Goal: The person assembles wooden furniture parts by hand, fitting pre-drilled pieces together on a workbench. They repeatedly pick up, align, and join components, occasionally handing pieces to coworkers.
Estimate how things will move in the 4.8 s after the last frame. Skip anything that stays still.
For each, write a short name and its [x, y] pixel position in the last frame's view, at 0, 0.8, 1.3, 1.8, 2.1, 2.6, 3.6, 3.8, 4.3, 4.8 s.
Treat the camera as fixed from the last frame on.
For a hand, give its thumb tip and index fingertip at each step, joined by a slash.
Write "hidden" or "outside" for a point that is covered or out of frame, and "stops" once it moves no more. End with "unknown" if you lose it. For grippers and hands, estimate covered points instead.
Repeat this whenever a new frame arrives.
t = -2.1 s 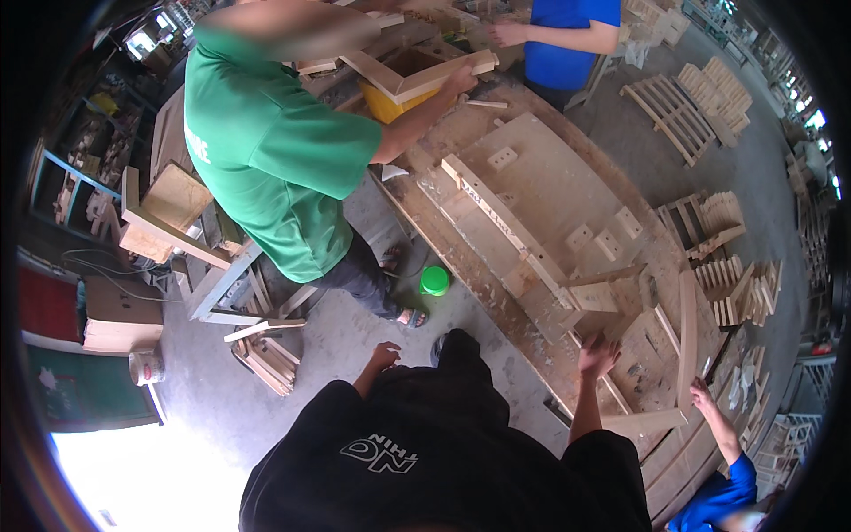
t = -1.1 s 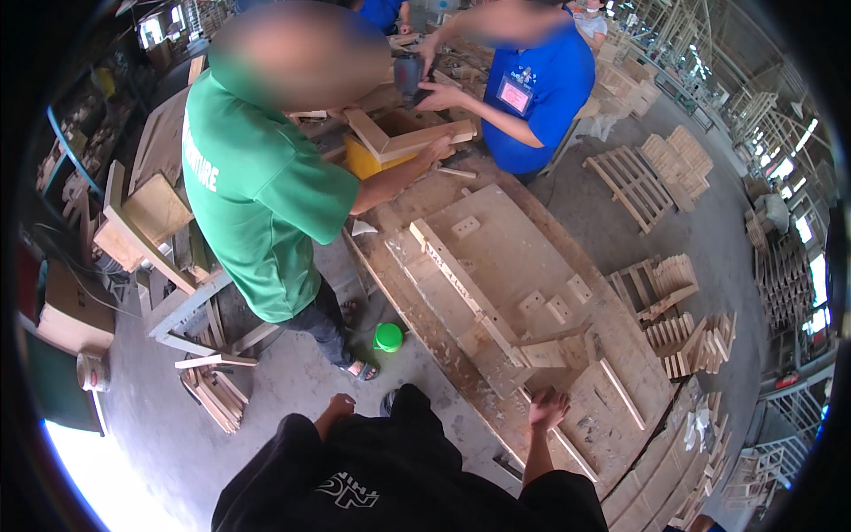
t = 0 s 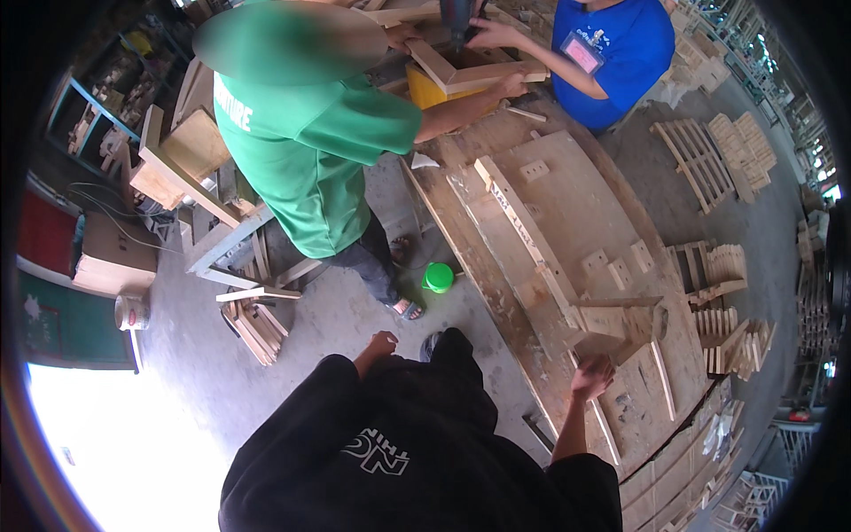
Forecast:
left hand: [399, 344]/[406, 339] [401, 342]/[406, 335] [545, 301]/[561, 318] [606, 315]/[607, 323] [473, 366]/[477, 346] [420, 407]/[421, 398] [441, 415]/[444, 406] [461, 421]/[465, 409] [600, 403]/[602, 394] [597, 394]/[602, 388]

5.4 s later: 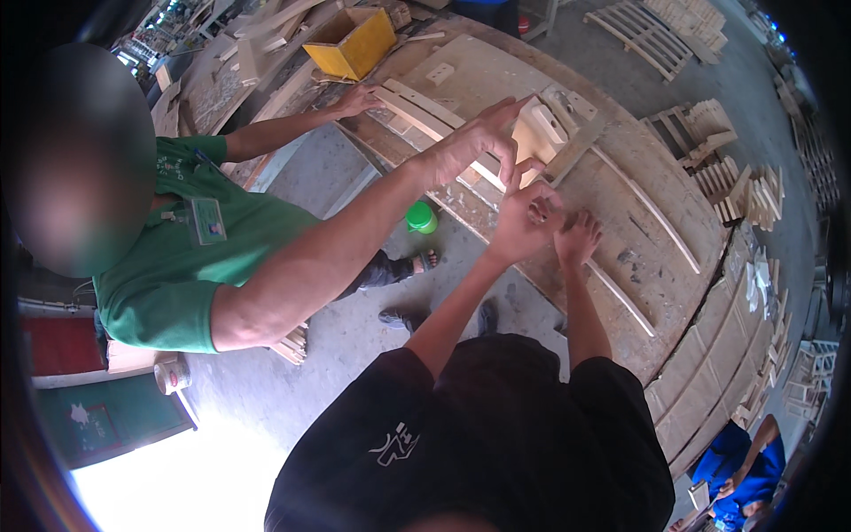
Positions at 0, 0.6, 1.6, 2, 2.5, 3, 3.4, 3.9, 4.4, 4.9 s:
L-shaped wooden chair leg frame: [489, 173] [489, 173] [489, 173] [489, 173] [489, 173] [489, 173] [489, 173] [495, 289] [512, 260] [663, 300]
left hand: [557, 217]/[556, 205] [557, 232]/[553, 213] [472, 323]/[475, 324] [460, 322]/[464, 330] [482, 310]/[483, 309] [522, 243]/[473, 176] [302, 284]/[210, 197] [572, 320]/[562, 253] [602, 287]/[576, 202] [342, 241]/[286, 217]
right hand: [567, 218]/[583, 210] [566, 219]/[584, 212] [563, 218]/[582, 211] [563, 217]/[581, 209] [562, 216]/[581, 209] [566, 216]/[582, 209] [557, 219]/[575, 209] [585, 245]/[587, 237] [683, 265]/[687, 247] [750, 349]/[771, 316]

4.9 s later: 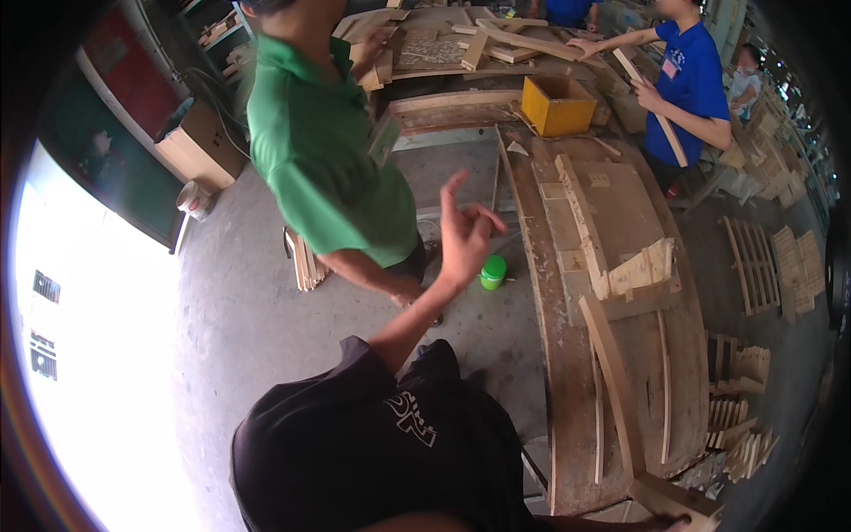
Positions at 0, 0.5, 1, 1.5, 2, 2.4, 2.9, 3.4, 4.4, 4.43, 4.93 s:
L-shaped wooden chair leg frame: [632, 452] [632, 507] [664, 525] [675, 505] [681, 505] [681, 504] [678, 507] [678, 503] [677, 508] [676, 509] [673, 515]
left hand: [484, 222]/[466, 173] [488, 309]/[497, 275] [490, 334]/[506, 307] [476, 345]/[491, 326] [470, 354]/[485, 340] [478, 362]/[496, 354] [478, 361]/[495, 357] [480, 362]/[496, 358] stops

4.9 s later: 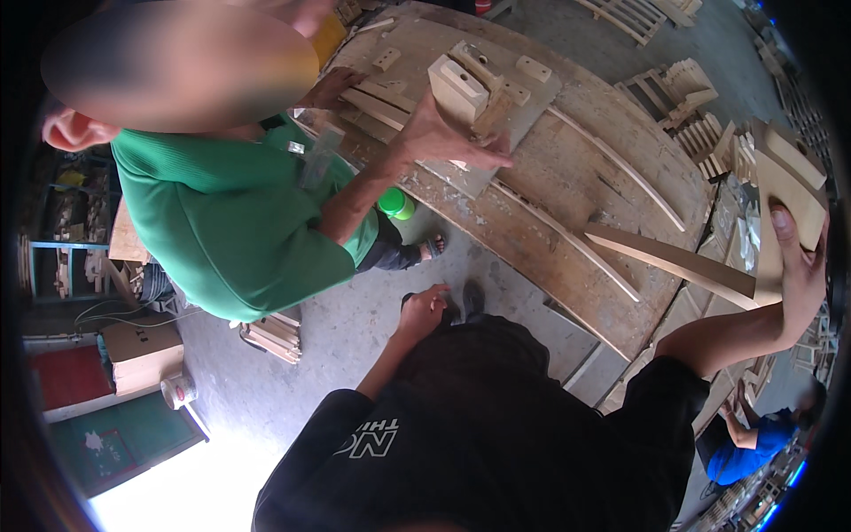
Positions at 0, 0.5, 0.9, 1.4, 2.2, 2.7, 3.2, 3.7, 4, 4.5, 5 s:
L-shaped wooden chair leg frame: [735, 287] [736, 283] [736, 285] [734, 291] [735, 290] [734, 288] [736, 282] [739, 271] [745, 285] [723, 245] [724, 226]
L-shaped wooden chair leg frame: [445, 120] [445, 120] [445, 120] [445, 120] [445, 120] [445, 120] [445, 120] [445, 120] [445, 120] [445, 120] [426, 135]
left hand: [439, 301]/[448, 287] [443, 301]/[452, 286] [441, 301]/[449, 288] [442, 300]/[450, 287] [437, 302]/[448, 287] [438, 300]/[449, 287] [449, 253]/[448, 229] [469, 291]/[474, 281] [470, 262]/[472, 247] [462, 216]/[460, 190] [502, 157]/[445, 104]
right hand: [781, 209]/[796, 185] [771, 204]/[791, 158] [766, 215]/[790, 154] [774, 216]/[796, 178] [777, 217]/[796, 192] [783, 221]/[802, 194] [763, 219]/[795, 157] [770, 204]/[797, 145] [791, 226]/[807, 198] [723, 168]/[750, 126] [755, 224]/[771, 164]

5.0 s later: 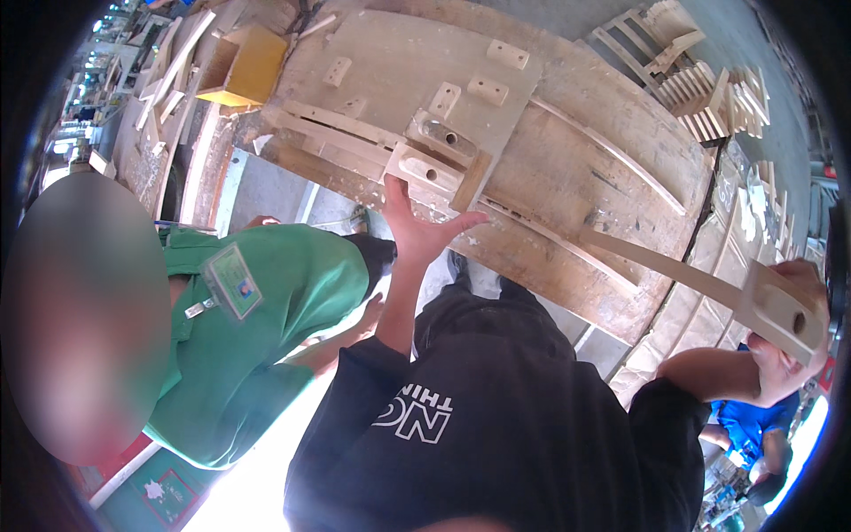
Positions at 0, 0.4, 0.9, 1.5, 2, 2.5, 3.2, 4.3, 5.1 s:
L-shaped wooden chair leg frame: [721, 293] [726, 336] [664, 383] [631, 286] [623, 224] stops
L-shaped wooden chair leg frame: [402, 166] [418, 170] [381, 151] [415, 160] [420, 164] [384, 148] [426, 169] [422, 175] [414, 200]
left hand: [488, 213]/[415, 155] [492, 195]/[403, 160] [451, 185]/[391, 136] [482, 179]/[432, 138] [476, 172]/[420, 128] [427, 137]/[379, 113] [393, 179]/[365, 137] [316, 146]/[302, 98] [320, 157]/[334, 131]
right hand: [739, 351]/[783, 281] [768, 353]/[800, 325] [760, 434]/[758, 423] [557, 298]/[583, 275] [565, 256]/[570, 232] [491, 238]/[498, 214] [421, 143]/[505, 114] [442, 168]/[510, 212] [362, 345]/[392, 344]

